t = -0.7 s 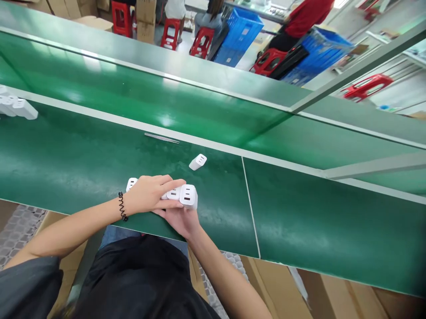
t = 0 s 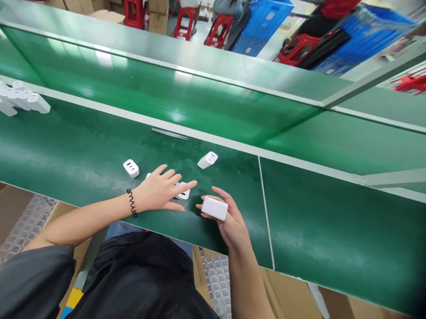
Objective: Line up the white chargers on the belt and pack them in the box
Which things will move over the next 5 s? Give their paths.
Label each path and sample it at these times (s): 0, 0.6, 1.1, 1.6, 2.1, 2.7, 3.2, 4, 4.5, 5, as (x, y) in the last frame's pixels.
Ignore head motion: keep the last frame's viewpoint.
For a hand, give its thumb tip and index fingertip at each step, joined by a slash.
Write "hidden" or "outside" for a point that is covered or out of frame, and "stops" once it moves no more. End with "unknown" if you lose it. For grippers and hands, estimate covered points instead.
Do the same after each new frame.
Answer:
white charger: (131, 168) (131, 169) (139, 175) (140, 175) (141, 175) (140, 175) (140, 174) (152, 177) (147, 175) (142, 174)
white charger: (149, 177) (151, 179) (151, 179) (151, 179) (151, 179) (151, 179) (151, 179) (162, 185) (168, 182) (151, 177)
white charger: (214, 208) (214, 205) (206, 197) (195, 196) (195, 193) (192, 195) (195, 203) (200, 201) (200, 201) (199, 206)
group of white chargers: (180, 191) (173, 188) (173, 188) (173, 188) (173, 188) (172, 188) (174, 189) (183, 192) (183, 191) (178, 191)
left hand: (183, 206)/(192, 180) (134, 177)/(136, 157) (139, 183)/(146, 162) (141, 182)/(146, 164) (143, 185)/(147, 165) (143, 188)/(146, 165) (143, 186)/(146, 163) (163, 193)/(163, 178) (168, 191)/(176, 172) (148, 191)/(150, 157)
right hand: (213, 202)/(210, 190) (215, 213)/(214, 196) (201, 204)/(204, 188) (194, 203)/(198, 188) (202, 200)/(203, 180) (197, 190)/(163, 184) (203, 196)/(167, 188) (212, 210)/(192, 176) (207, 206)/(188, 176) (203, 201)/(164, 188)

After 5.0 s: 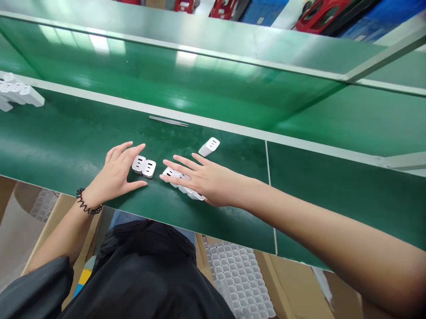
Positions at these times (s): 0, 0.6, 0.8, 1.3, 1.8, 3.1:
white charger: (138, 164) (139, 164) (139, 162) (140, 165) (142, 170) (160, 188)
white charger: (149, 167) (149, 169) (148, 169) (151, 170) (152, 172) (173, 188)
white charger: (198, 194) (192, 196) (181, 195) (178, 194) (173, 186) (185, 189)
group of white chargers: (178, 180) (186, 174) (190, 177) (190, 180) (190, 183) (201, 193)
left hand: (146, 181)/(146, 147) (150, 175)/(139, 144) (148, 175)/(140, 143) (151, 180)/(137, 146) (152, 185)/(159, 162) (173, 201)/(178, 178)
right hand: (203, 189)/(162, 177) (196, 200)/(171, 165) (176, 199)/(185, 157) (176, 203)/(179, 168) (171, 192)/(179, 172) (187, 197)/(189, 179)

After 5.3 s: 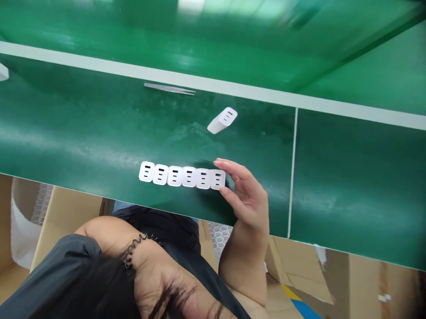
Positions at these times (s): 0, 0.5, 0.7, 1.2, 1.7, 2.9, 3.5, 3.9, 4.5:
group of white chargers: (204, 178) (204, 178) (204, 178) (207, 181) (203, 183) hidden (194, 187) (200, 183) (189, 184)
right hand: (221, 186)/(222, 164) (214, 191)/(218, 164) (212, 189)/(216, 163) (217, 192)/(223, 164) (203, 197)/(209, 169) (164, 190)/(170, 181) (176, 192)/(169, 178) (181, 190)/(175, 162) (184, 186)/(170, 185)

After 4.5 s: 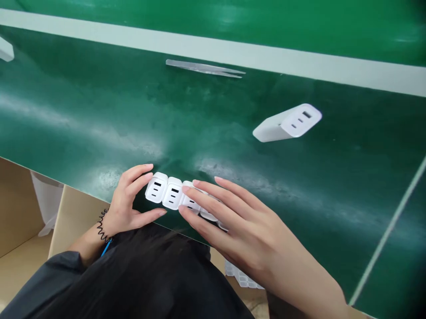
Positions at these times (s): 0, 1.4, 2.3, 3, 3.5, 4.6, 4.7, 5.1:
white charger: (156, 188) (144, 196) (147, 191) (200, 123) (207, 119) (228, 102) stops
white charger: (173, 193) (170, 194) (164, 200) (225, 129) (232, 126) (252, 112) stops
white charger: (190, 198) (198, 191) (193, 197) (190, 190) (190, 190) (190, 190) (190, 190) (191, 195)
group of white chargers: (209, 214) (211, 200) hidden (230, 214) stops
left hand: (165, 210)/(152, 174) (153, 204)/(152, 178) (152, 195)/(152, 175) (148, 192)/(145, 169) (196, 138)/(202, 98) (200, 176)/(201, 154) (182, 213)/(206, 180) (183, 213)/(199, 190)
right hand: (203, 219)/(183, 211) (183, 212)/(167, 206) (161, 212)/(150, 185) (213, 139)/(209, 100) (253, 146)/(240, 137) (257, 167)/(241, 159) (236, 184)/(226, 179) (214, 231)/(216, 199)

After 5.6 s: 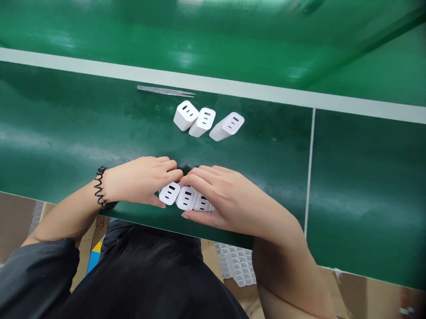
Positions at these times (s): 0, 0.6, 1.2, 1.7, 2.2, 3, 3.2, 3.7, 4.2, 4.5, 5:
white charger: (170, 192) (171, 194) (171, 193) (170, 191) (171, 195) (152, 218) (146, 225) (131, 243) (91, 299) (61, 305) (31, 242)
group of white chargers: (199, 201) (201, 202) (202, 206) (202, 206) (203, 206) (222, 220) (222, 226) (87, 284) hidden outside outside
left hand: (162, 204)/(168, 185) (163, 209)/(171, 183) (164, 209)/(175, 184) (164, 206)/(178, 182) (179, 217)/(196, 182) (209, 214)/(209, 186) (209, 213)/(210, 187) (113, 182)/(154, 199) (59, 227)/(109, 230) (20, 267)/(54, 249) outside
right hand: (182, 209)/(185, 190) (182, 217)/(183, 187) (190, 190)/(195, 182) (206, 170)/(207, 174) (205, 213)/(220, 182) (203, 209)/(220, 182) (204, 210)/(219, 183) (152, 263)/(164, 278) (90, 301)/outside (39, 311)/outside (23, 239)/outside

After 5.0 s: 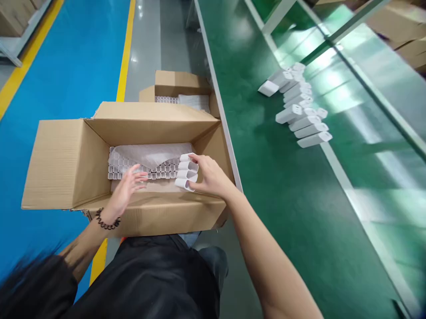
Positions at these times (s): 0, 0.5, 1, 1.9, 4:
group of white chargers: (188, 167) (179, 179) (116, 182) (110, 176) hidden
left hand: (130, 168)/(140, 165) (99, 193)/(101, 188) (103, 192)/(107, 192) (103, 191)/(105, 196) outside
right hand: (190, 181)/(187, 156) (178, 190)/(170, 183) (126, 196)/(121, 194) (136, 178)/(130, 174) outside

